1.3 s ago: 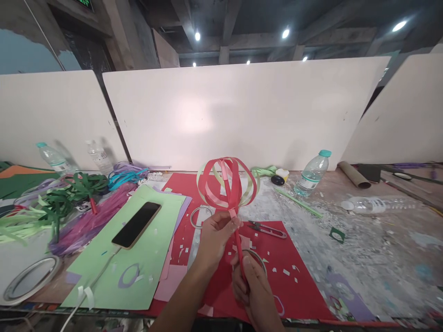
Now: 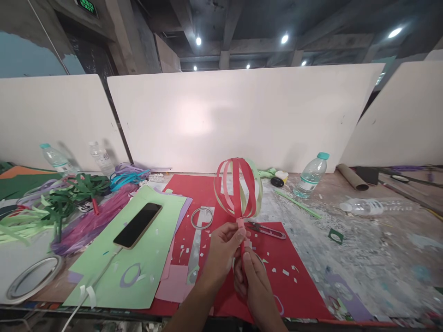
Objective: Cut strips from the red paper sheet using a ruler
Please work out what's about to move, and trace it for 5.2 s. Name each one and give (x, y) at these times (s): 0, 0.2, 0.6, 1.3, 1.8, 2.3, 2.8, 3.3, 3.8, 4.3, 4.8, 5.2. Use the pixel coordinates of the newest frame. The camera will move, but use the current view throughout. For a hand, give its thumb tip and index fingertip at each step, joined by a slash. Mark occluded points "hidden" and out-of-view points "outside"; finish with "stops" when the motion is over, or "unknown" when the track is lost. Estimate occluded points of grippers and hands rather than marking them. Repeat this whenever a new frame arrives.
red and green paper-strip ball on a stick: (239, 197) (237, 198) (254, 170) (227, 158) (211, 174) (210, 175) (214, 174) (234, 155) (254, 165) (256, 169) stops
left hand: (248, 227)/(248, 235) (247, 228)/(246, 232) (210, 249)/(210, 244) (225, 188)/(231, 187) (231, 193)/(232, 197) (228, 194)/(228, 199) (228, 194)/(229, 200) (235, 216)/(235, 209) (236, 228)/(238, 223) (236, 231)/(238, 223) (192, 230)/(193, 213) (152, 221)/(141, 207)
right hand: (243, 252)/(239, 270) (242, 251)/(239, 269) (276, 202)/(274, 204) (244, 189)/(240, 196) (235, 206)/(238, 219) (232, 208)/(235, 221) (234, 210)/(230, 221) (255, 184)/(254, 186) (279, 164)/(279, 166) (258, 194)/(254, 186) (255, 270)/(248, 249) (255, 270)/(252, 253)

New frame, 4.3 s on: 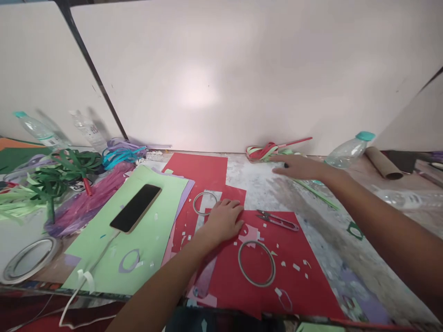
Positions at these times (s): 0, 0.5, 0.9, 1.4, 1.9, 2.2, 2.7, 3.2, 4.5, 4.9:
large thin tape roll: (257, 263) (257, 263) (257, 263) (257, 263) (257, 263) (257, 263) (273, 258) (290, 254) hidden (287, 254)
clear pink plastic ruler: (207, 269) (207, 269) (207, 269) (207, 269) (207, 269) (207, 269) (216, 279) (212, 272) (202, 261) (193, 256)
narrow red paper sheet: (228, 254) (228, 254) (228, 254) (228, 254) (228, 254) (228, 254) (228, 254) (236, 254) (267, 260) (251, 262)
left hand: (244, 221)/(245, 212) (194, 218)/(196, 199) (151, 205)/(138, 190) (149, 208)/(135, 189) (146, 212)/(135, 193) (140, 213)/(130, 195) (213, 281)/(217, 251) (205, 272)/(211, 253) (208, 258)/(215, 244) (199, 253)/(210, 236)
right hand: (272, 180)/(268, 170) (266, 267)/(257, 242) (264, 265)/(260, 246) (264, 265)/(259, 246) (263, 265)/(258, 247) (264, 265)/(259, 245) (285, 249)/(281, 244) (249, 264)/(256, 249) (273, 244)/(263, 234) (255, 248)/(241, 240)

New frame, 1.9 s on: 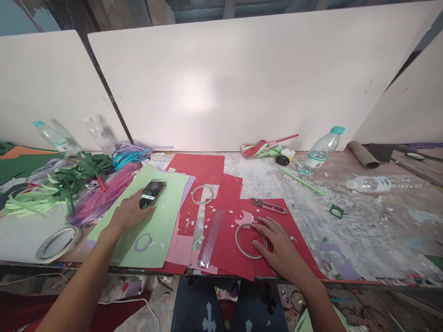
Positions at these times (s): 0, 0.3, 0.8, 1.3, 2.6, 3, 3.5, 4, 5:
large thin tape roll: (251, 241) (251, 241) (263, 236) (277, 230) hidden (274, 230) (307, 227) stops
clear pink plastic ruler: (211, 238) (211, 238) (213, 242) (211, 237) (202, 229) (195, 228) (196, 228) (196, 235) (237, 198)
narrow red paper sheet: (229, 226) (229, 226) (229, 226) (232, 231) (258, 237) (244, 239) (238, 218) stops
left hand: (152, 205)/(142, 189) (148, 206)/(138, 191) (213, 254)/(216, 231) (206, 248)/(210, 232) (208, 235)/(213, 225) (201, 233)/(209, 220) (198, 232)/(207, 213) (194, 212)/(205, 208) (224, 201)/(228, 200)
right hand: (254, 240)/(251, 228) (255, 240)/(251, 226) (273, 227)/(270, 224) (242, 240)/(249, 228) (263, 223)/(255, 216) (247, 226)/(236, 221) (261, 221)/(252, 220) (239, 243)/(236, 217) (243, 193)/(248, 199)

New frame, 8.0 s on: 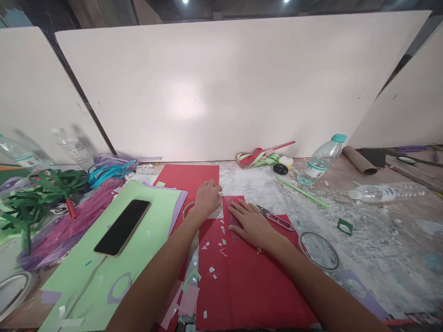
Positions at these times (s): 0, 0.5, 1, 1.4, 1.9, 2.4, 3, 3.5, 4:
left hand: (216, 193)/(220, 192) (218, 195)/(220, 195) (219, 196)/(223, 197) (218, 192)/(221, 190) (222, 193)/(222, 189) (222, 189)/(220, 188) (224, 188)/(222, 186) (224, 183)/(221, 184) (223, 183)/(221, 184)
right hand: (229, 226)/(228, 208) (229, 223)/(228, 208) (229, 223)/(228, 208) (225, 242)/(227, 205) (229, 233)/(230, 204) stops

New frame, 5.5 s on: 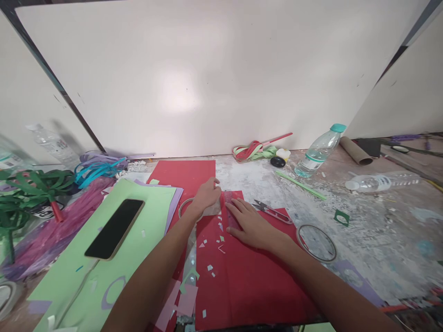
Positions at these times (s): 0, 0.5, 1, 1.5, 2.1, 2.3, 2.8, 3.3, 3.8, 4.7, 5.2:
left hand: (219, 190)/(221, 184) (221, 192)/(221, 196) (221, 192)/(220, 197) (221, 191)/(220, 196) (219, 191)/(219, 195) (219, 190)/(219, 195) (219, 190)/(219, 195) (221, 190)/(219, 195) (222, 191)/(220, 195) (226, 192)/(223, 198) (229, 192)/(225, 199)

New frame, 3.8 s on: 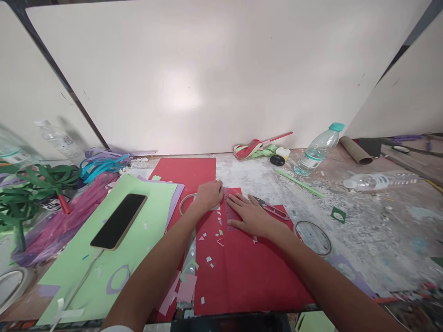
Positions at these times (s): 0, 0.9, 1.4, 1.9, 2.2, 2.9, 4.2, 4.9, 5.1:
thin red paper strip: hidden (225, 193) (226, 195) (225, 195) (225, 195) (227, 196) (227, 200) (232, 202) (233, 203)
left hand: (222, 187)/(220, 191) (226, 188)/(222, 194) (228, 188)/(224, 195) (225, 196)/(219, 201) (222, 199)/(218, 203) (227, 200)/(221, 204) (223, 214)/(217, 211) (229, 215)/(224, 214) (224, 217)/(220, 215)
right hand: (227, 222)/(225, 199) (228, 223)/(225, 199) (228, 223)/(225, 200) (228, 223)/(225, 199) (228, 223)/(225, 199) (228, 223)/(225, 201) (228, 222)/(225, 206) (228, 223)/(226, 211) (227, 224)/(225, 211)

